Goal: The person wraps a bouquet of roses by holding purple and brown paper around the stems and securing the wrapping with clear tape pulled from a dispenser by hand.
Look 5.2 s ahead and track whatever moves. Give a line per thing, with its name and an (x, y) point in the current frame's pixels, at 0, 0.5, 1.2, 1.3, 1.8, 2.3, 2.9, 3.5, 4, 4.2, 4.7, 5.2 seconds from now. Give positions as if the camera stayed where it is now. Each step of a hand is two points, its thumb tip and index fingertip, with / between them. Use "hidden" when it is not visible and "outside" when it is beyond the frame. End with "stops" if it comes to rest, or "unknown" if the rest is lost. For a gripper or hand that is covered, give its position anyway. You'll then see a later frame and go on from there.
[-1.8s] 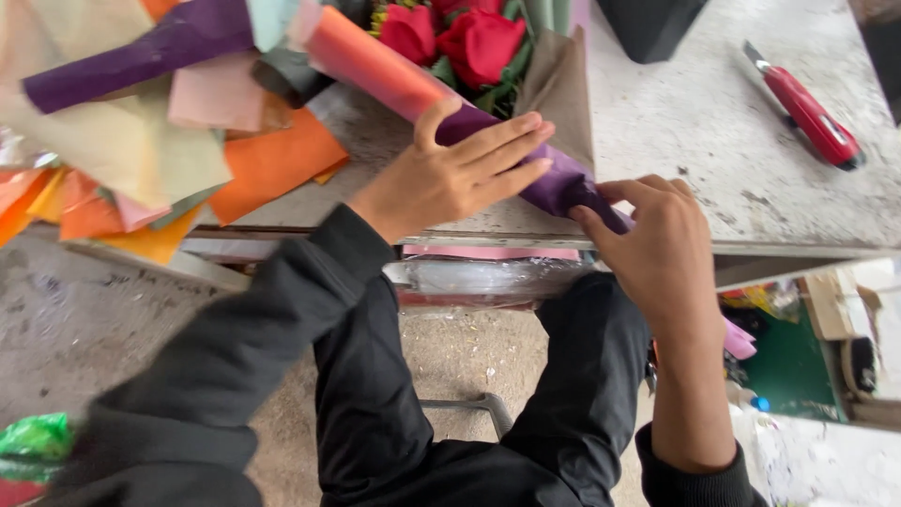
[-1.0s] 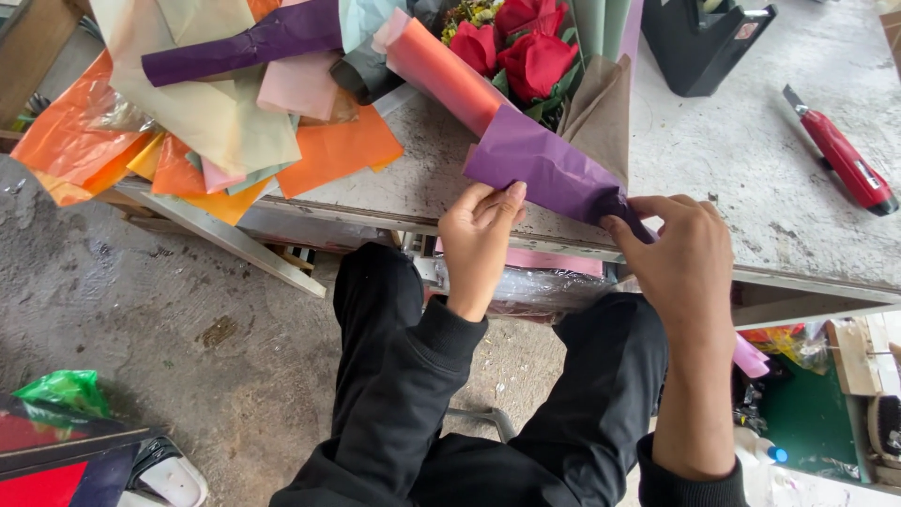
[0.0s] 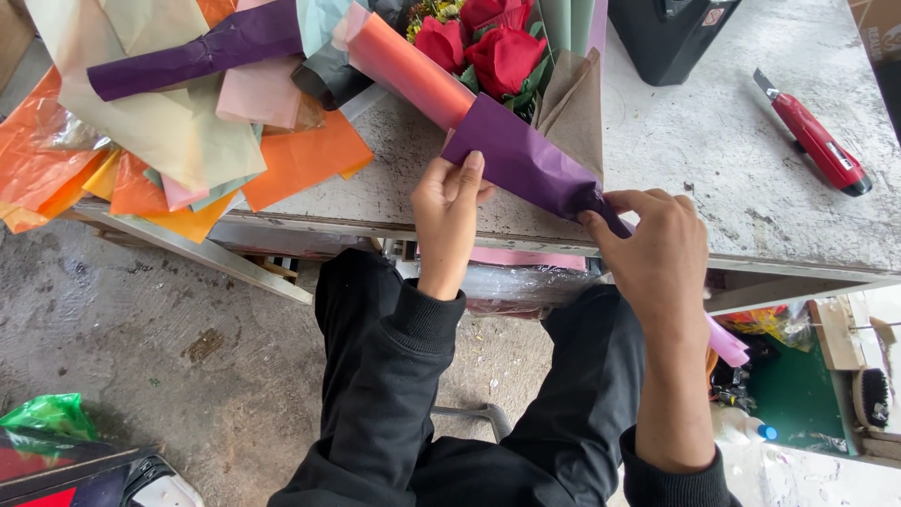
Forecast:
purple wrapping paper sheet with pink backing: (531, 165) (535, 169) (535, 171) (536, 172) (537, 167) (548, 164) (555, 165) (551, 165) (549, 167) (549, 168) (549, 167) (540, 169)
left hand: (476, 156)/(479, 161) (489, 137)/(485, 147) (467, 138)/(454, 132) (467, 147)/(452, 139) (477, 139)/(463, 135) (482, 121)/(455, 113) (485, 117)/(448, 102) (485, 123)/(448, 108) (481, 124)/(444, 110) (483, 123)/(447, 110) (483, 121)/(442, 107) (464, 129)/(413, 116)

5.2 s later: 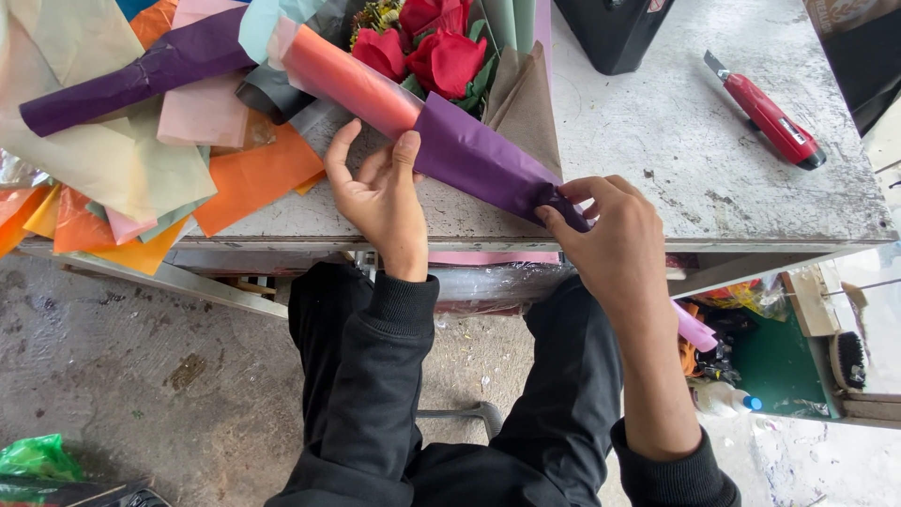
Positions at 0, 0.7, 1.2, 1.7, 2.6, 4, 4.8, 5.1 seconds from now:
purple wrapping paper sheet with pink backing: (496, 166) (504, 161) (505, 163) (505, 163) (505, 161) (507, 164) (486, 155) (483, 150)
left hand: (416, 132)/(363, 123) (433, 115)/(371, 99) (435, 115)/(370, 97) (439, 115)/(374, 99) (436, 120)/(374, 103) (440, 131)/(379, 113) (554, 208)/(586, 210) (549, 206)/(575, 214)
right hand: (547, 211)/(564, 191) (550, 215)/(573, 195) (547, 213)/(574, 188) (549, 210)/(563, 189) (546, 213)/(559, 189) (547, 215)/(563, 190) (574, 226)/(618, 163) (564, 225)/(621, 164)

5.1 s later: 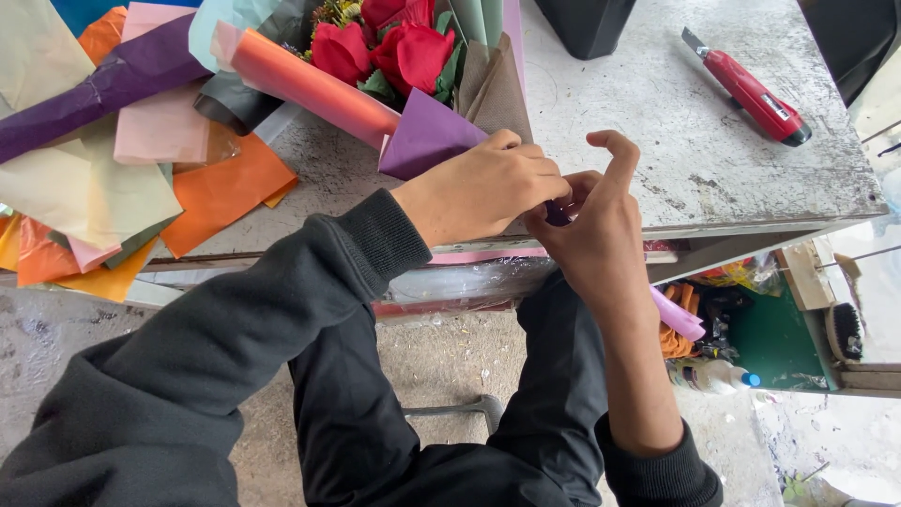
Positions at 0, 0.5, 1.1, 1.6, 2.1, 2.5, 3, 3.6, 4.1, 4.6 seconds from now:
purple wrapping paper sheet with pink backing: (448, 144) (433, 145) (447, 149) (450, 148) (469, 250) (389, 345) (368, 334) (369, 332) (370, 331) (325, 354)
bouquet of red roses: (459, 96) (459, 96) (459, 96) (459, 96) (459, 96) (459, 96) (413, 151) (387, 158) (410, 174) (412, 149)
left hand: (521, 196)/(548, 204) (510, 200)/(541, 205) (513, 209)/(540, 211) (526, 200)/(545, 204) (482, 338)/(453, 266) (404, 355)/(417, 352) (370, 334)/(374, 331) (379, 340)/(384, 336) (382, 340)/(391, 335) (351, 377)/(349, 390)
right hand: (535, 216)/(587, 150) (524, 224)/(584, 157) (530, 223)/(581, 174) (535, 226)/(577, 177) (508, 314)/(547, 281) (590, 303)/(626, 263) (512, 316)/(499, 302) (449, 297)/(428, 302) (456, 313)/(436, 317) (567, 359)/(547, 313)

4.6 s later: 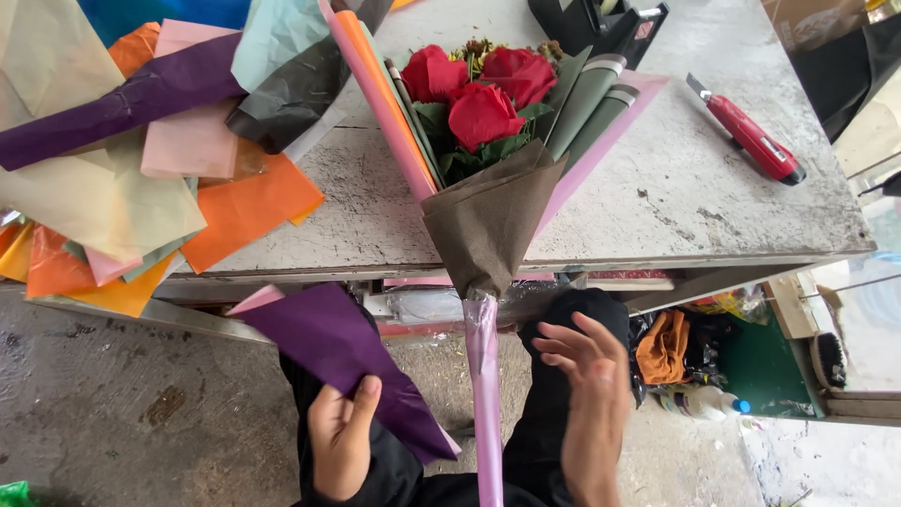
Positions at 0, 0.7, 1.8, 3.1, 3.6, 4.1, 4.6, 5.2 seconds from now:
purple wrapping paper sheet with pink backing: (349, 361) (249, 118) (273, 7) (503, 211) (588, 174) (432, 185) (425, 153) (406, 150)
left hand: (375, 384)/(371, 398) (250, 81)/(218, 103) outside (432, 230)/(450, 152) (471, 268)/(488, 169) (479, 224)/(449, 272) (532, 295)/(549, 257) (528, 266)/(533, 206)
right hand: (599, 366)/(574, 324) (602, 346)/(589, 339) (593, 338)/(579, 337) (587, 391)/(579, 364) (607, 419)/(542, 360) (564, 373)/(536, 333) (530, 299)/(545, 271) (551, 265)/(565, 256)

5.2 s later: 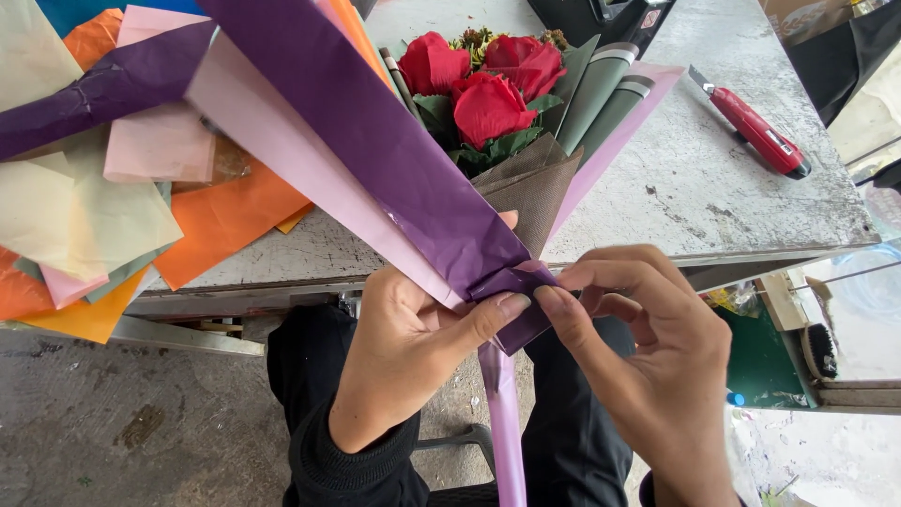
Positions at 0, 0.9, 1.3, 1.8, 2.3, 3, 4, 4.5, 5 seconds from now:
purple wrapping paper sheet with pink backing: (383, 176) (370, 177) (341, 172) (345, 186) (304, 264) (359, 260) (379, 222) (455, 156) (459, 220)
left hand: (524, 304)/(524, 233) (523, 309)/(499, 210) (526, 313)/(502, 210) (539, 321)/(507, 209) (514, 278)/(505, 261) (521, 272)/(512, 246) (541, 325)/(517, 350) (536, 338)/(530, 268) (497, 307)/(420, 243)
right hand: (547, 296)/(561, 285) (565, 321)/(580, 297) (568, 321)/(573, 297) (572, 311)/(585, 318) (559, 333)/(557, 296) (558, 307)/(555, 309) (536, 384)/(555, 366) (564, 335)/(581, 321) (527, 346)/(527, 336)

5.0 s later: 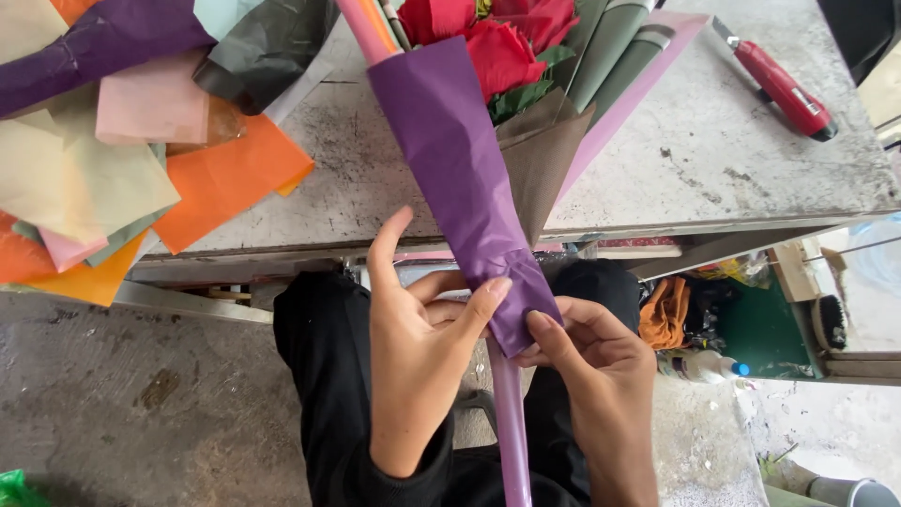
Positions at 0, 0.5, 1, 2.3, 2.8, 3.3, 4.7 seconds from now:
purple wrapping paper sheet with pink backing: (465, 190) (457, 216) (465, 213) (459, 207) (459, 207) (454, 202) (455, 195)
left hand: (504, 284)/(422, 215) (488, 285)/(444, 280) (488, 276)/(486, 259) (498, 310)/(498, 286) (507, 314)/(496, 285) (506, 313)/(494, 280) (451, 223)/(402, 184)
right hand: (535, 324)/(536, 314) (526, 341)/(528, 329) (523, 338)/(527, 332) (527, 332)/(526, 317) (527, 331)/(526, 315) (512, 298)/(516, 285) (497, 298)/(517, 267)

